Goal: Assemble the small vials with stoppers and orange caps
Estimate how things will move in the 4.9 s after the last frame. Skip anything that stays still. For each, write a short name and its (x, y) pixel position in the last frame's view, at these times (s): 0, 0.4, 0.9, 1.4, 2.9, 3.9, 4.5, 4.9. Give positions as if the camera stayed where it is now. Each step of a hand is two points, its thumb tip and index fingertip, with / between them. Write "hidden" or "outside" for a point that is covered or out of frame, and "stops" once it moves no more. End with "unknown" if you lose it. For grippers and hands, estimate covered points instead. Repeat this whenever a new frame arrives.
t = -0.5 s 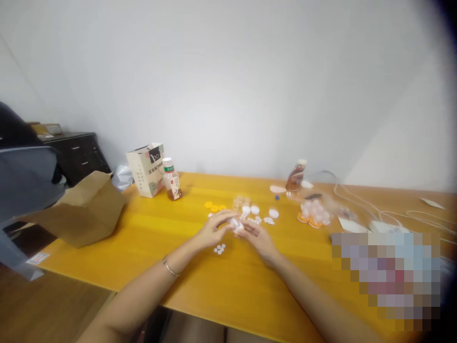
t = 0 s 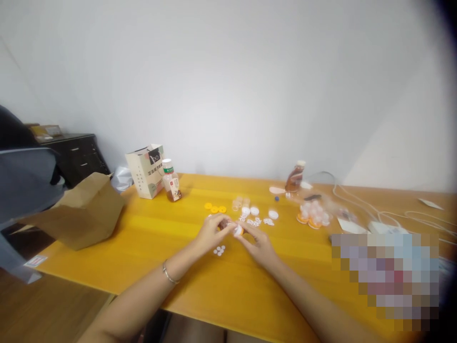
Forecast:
right hand: (239, 235)/(235, 223) (239, 233)/(232, 224) (239, 234)/(237, 225) (238, 232)/(238, 227) (241, 230)/(237, 228) (243, 227)/(242, 228) (242, 231)/(245, 227) (245, 224)/(239, 227)

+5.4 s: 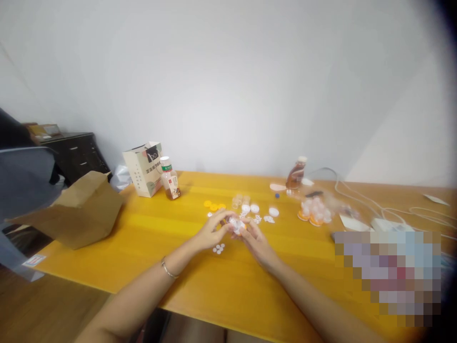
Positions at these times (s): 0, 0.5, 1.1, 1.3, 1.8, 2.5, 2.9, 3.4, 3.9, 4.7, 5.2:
left hand: (234, 225)/(238, 218) (235, 230)/(238, 219) (236, 226)/(225, 232) (236, 229)/(228, 232) (231, 226)/(235, 219) (231, 222)/(233, 212) (231, 223)/(236, 214) (233, 224)/(233, 208) (239, 229)/(237, 218) (238, 225)/(235, 212) (238, 227)/(237, 212)
right hand: (240, 229)/(241, 224) (240, 230)/(241, 224) (237, 235)/(239, 227) (237, 236)/(238, 229) (238, 232)/(241, 225) (241, 230)/(240, 227) (243, 224)/(236, 228) (244, 223)/(237, 225) (244, 224)/(239, 224) (245, 223)/(239, 225) (247, 221)/(242, 222)

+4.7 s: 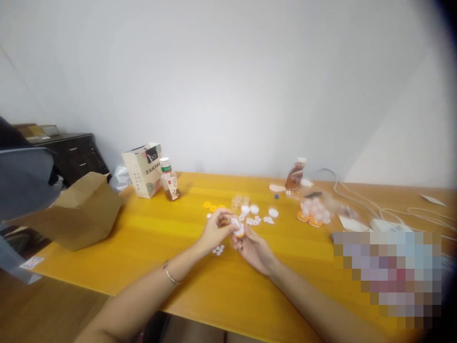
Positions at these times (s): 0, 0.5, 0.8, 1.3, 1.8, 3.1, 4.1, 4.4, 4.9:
clear vial with white insert and orange cap: (238, 228) (242, 224) (239, 225) (240, 226) (239, 224) (299, 211) stops
small white disc: (209, 216) (209, 216) (209, 216) (209, 216) (209, 216) (209, 216) (222, 227) (228, 227) (228, 227)
left hand: (237, 226)/(234, 213) (237, 228)/(236, 213) (242, 231)/(241, 227) (243, 230)/(243, 228) (241, 228)/(241, 221) (236, 231)/(238, 226) (221, 227)/(222, 228) (224, 219)/(226, 218) (205, 209)/(205, 210)
right hand: (245, 224)/(238, 226) (247, 222)/(241, 223) (244, 223)/(241, 226) (244, 223)/(243, 226) (244, 228)/(247, 224) (295, 211)/(305, 207) (276, 208)/(281, 214) (270, 210)/(276, 216) (244, 231)/(243, 227)

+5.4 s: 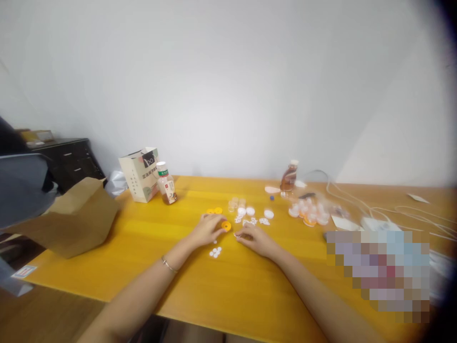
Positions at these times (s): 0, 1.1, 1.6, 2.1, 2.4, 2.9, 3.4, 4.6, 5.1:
left hand: (225, 229)/(227, 222) (205, 235)/(206, 234) (206, 234)/(208, 236) (204, 234)/(208, 236) (207, 230)/(210, 233) (221, 226)/(222, 228) (225, 227)/(227, 228) (223, 233)/(231, 229) (224, 236)/(233, 229)
right hand: (238, 238)/(236, 237) (237, 239)/(230, 233) (234, 247)/(225, 235) (232, 245)/(224, 234) (231, 245)/(223, 233) (231, 246)/(224, 233) (231, 246)/(223, 232) (236, 240)/(228, 228) (236, 240)/(228, 228)

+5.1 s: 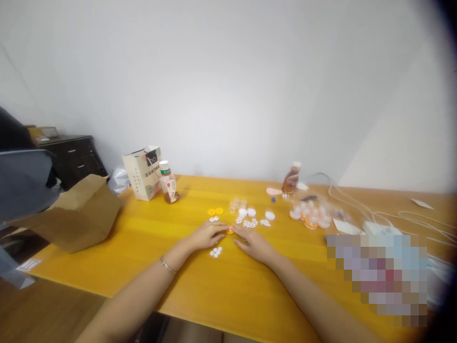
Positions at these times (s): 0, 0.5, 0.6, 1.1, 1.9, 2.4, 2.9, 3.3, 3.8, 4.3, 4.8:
small white stopper: (212, 253) (212, 253) (212, 253) (212, 253) (212, 253) (212, 253) (212, 253) (212, 253) (213, 252) (228, 230) (226, 226)
left hand: (224, 236)/(233, 230) (224, 236)/(233, 231) (224, 236)/(233, 231) (224, 236)/(233, 232) (226, 235)/(233, 232) (230, 229)/(231, 228) (231, 226)/(233, 225) (224, 235)/(225, 232) (215, 256)/(215, 251) (228, 232)/(229, 233) (223, 228)/(229, 230)
right hand: (236, 241)/(229, 228) (236, 240)/(228, 229) (236, 241)/(228, 229) (236, 241)/(228, 229) (236, 240)/(229, 229) (236, 240)/(227, 229) (235, 230)/(232, 219) (235, 229)/(234, 223) stops

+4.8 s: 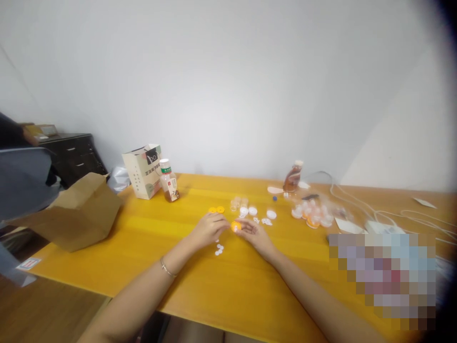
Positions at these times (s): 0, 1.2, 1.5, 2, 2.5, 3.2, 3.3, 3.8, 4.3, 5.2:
orange cap: (236, 226) (237, 230) (236, 230) (235, 232) (234, 232) (236, 226) (241, 220) (258, 213) (257, 213) (244, 220)
small white stopper: (228, 225) (233, 230) (233, 231) (234, 232) (234, 232) (237, 226) (242, 220) (258, 212) (257, 212) (244, 219)
left hand: (224, 227)/(230, 229) (232, 232)/(232, 231) (230, 231)/(230, 232) (228, 231)/(233, 231) (229, 234)/(236, 232) (231, 232)/(235, 216) (229, 229)/(233, 214) (231, 222)/(237, 212) (244, 212)/(246, 215) (233, 216)/(231, 216)
right hand: (237, 230)/(236, 221) (235, 235)/(235, 225) (235, 233)/(238, 227) (236, 233)/(237, 230) (237, 232)/(236, 231) (239, 231)/(237, 220) (243, 225)/(242, 216) (256, 215)/(260, 210) (256, 215)/(260, 210) (242, 224)/(245, 215)

